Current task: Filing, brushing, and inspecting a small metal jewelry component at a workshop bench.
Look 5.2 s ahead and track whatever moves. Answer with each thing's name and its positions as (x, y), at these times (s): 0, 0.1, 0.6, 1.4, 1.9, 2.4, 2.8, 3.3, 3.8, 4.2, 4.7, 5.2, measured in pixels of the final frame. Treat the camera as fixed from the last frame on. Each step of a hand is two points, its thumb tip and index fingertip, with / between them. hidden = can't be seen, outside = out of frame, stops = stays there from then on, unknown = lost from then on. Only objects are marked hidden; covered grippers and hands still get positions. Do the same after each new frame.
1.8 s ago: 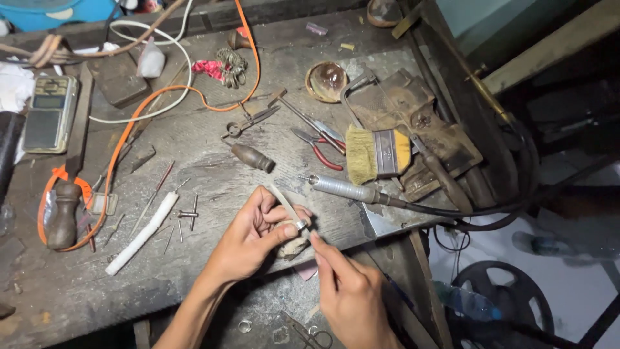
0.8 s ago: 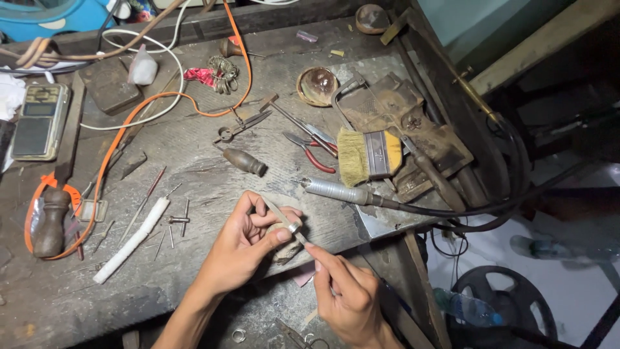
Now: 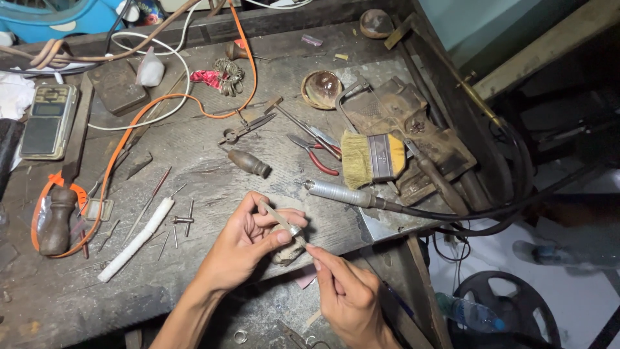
slim metal file with red handle: (295, 235) (295, 234) (303, 240) (314, 259) (316, 260) (315, 261) (311, 254) (312, 257) (313, 261) (297, 227) (298, 235) (303, 238)
right hand: (318, 261)/(310, 246) (319, 261)/(310, 246) (324, 271)/(317, 256) (334, 300)/(330, 283) (335, 305)/(331, 286) (335, 304)/(332, 285) (324, 289)/(320, 268) (325, 291)/(322, 271) (329, 298)/(323, 281) (312, 262)/(307, 243) (314, 271)/(310, 251) (324, 271)/(315, 252)

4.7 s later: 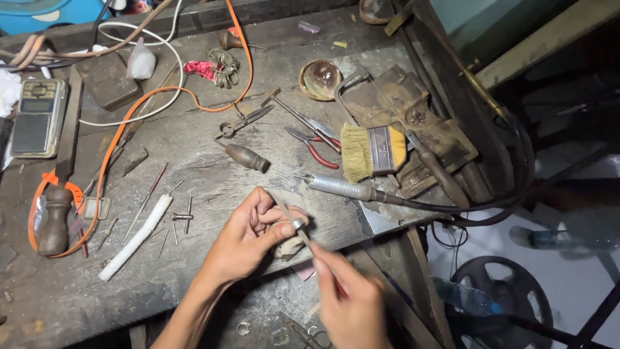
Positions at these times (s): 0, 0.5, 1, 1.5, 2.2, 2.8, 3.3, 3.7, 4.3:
slim metal file with red handle: (299, 231) (304, 235) (310, 243) (313, 247) (304, 230) (296, 219) (294, 219) (294, 217) (303, 234)
right hand: (316, 267)/(312, 247) (326, 267)/(316, 249) (334, 279)/(326, 263) (338, 280)/(330, 266) (324, 263)/(318, 249) (316, 251)/(308, 235) (315, 252)/(308, 237) (316, 247)/(309, 234) (322, 271)/(315, 250)

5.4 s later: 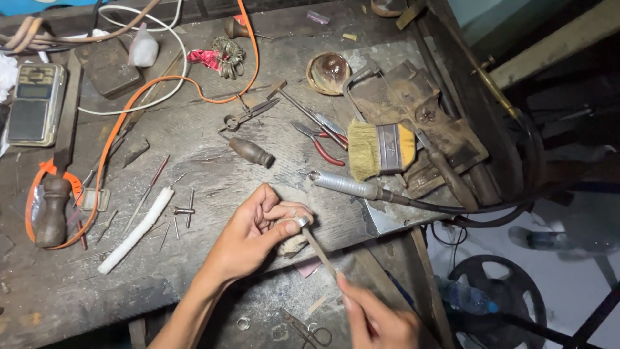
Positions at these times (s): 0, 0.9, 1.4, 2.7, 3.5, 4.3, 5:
slim metal file with red handle: (321, 254) (319, 252) (325, 247) (308, 260) (307, 256) (310, 254) (313, 252)
small silver ring: (302, 222) (302, 222) (301, 221) (300, 269) (292, 261) (284, 260) (281, 252)
left hand: (297, 223)/(269, 216) (296, 223)/(268, 215) (294, 223)/(268, 217) (300, 274)/(296, 273) (288, 266)/(292, 262) (280, 264)/(287, 263) (285, 265)/(269, 243)
right hand: (348, 297)/(338, 279) (345, 292)/(337, 271) (349, 285)/(340, 263) (328, 281)/(322, 266) (329, 277)/(323, 262) (332, 275)/(324, 260) (334, 274)/(325, 259)

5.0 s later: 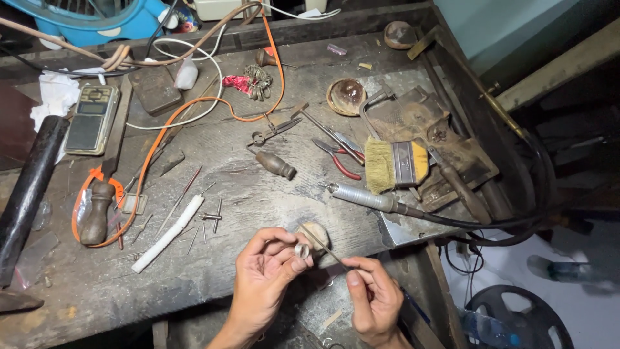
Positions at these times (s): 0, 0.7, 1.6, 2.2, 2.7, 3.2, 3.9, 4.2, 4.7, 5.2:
slim metal file with red handle: (331, 254) (370, 270) (356, 272) (345, 267) (341, 267) (321, 230) (337, 257) (327, 243) (329, 248) (333, 255)
small silver ring: (302, 250) (320, 231) (328, 231) (325, 230) stops
left hand: (306, 263)/(292, 242) (316, 236)/(321, 225) (326, 232)/(331, 230) (324, 231)/(324, 207) (319, 231)/(313, 211) stops
right hand: (352, 275)/(343, 262) (384, 285)/(375, 272) (386, 303)/(375, 289) (374, 301)/(362, 286) (362, 302)/(354, 285) (345, 262)/(336, 245) (364, 292)/(354, 273) (349, 279)/(342, 259) (354, 286)/(344, 265) (356, 294)/(345, 271)

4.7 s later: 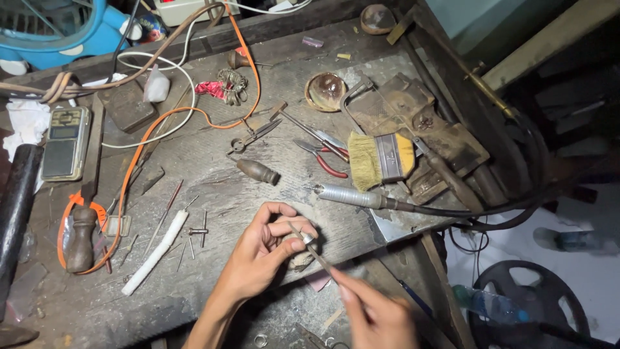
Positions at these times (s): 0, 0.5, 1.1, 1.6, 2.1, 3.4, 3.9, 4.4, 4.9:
slim metal file with red handle: (316, 256) (321, 262) (332, 274) (305, 242) (301, 233) (319, 249) stops
right hand: (343, 292)/(332, 272) (346, 301)/(335, 277) (362, 311)/(353, 289) (330, 271)/(317, 253) (328, 265)/(318, 246) (346, 281)/(337, 265) (339, 273)/(331, 257) (336, 273)/(331, 257) (339, 278)/(331, 260)

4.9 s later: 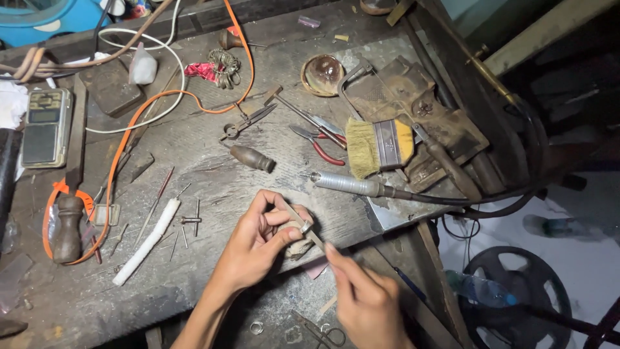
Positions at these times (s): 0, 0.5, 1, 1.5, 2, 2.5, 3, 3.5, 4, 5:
slim metal file with red handle: (312, 235) (307, 231) (303, 224) (298, 226) (299, 220) stops
right hand: (336, 265)/(327, 248) (329, 262)/(323, 245) (323, 256)/(319, 235) (324, 260)/(312, 239) (324, 249)/(315, 234) (324, 249)/(314, 234) (325, 256)/(314, 238) (324, 248)/(316, 232) stops

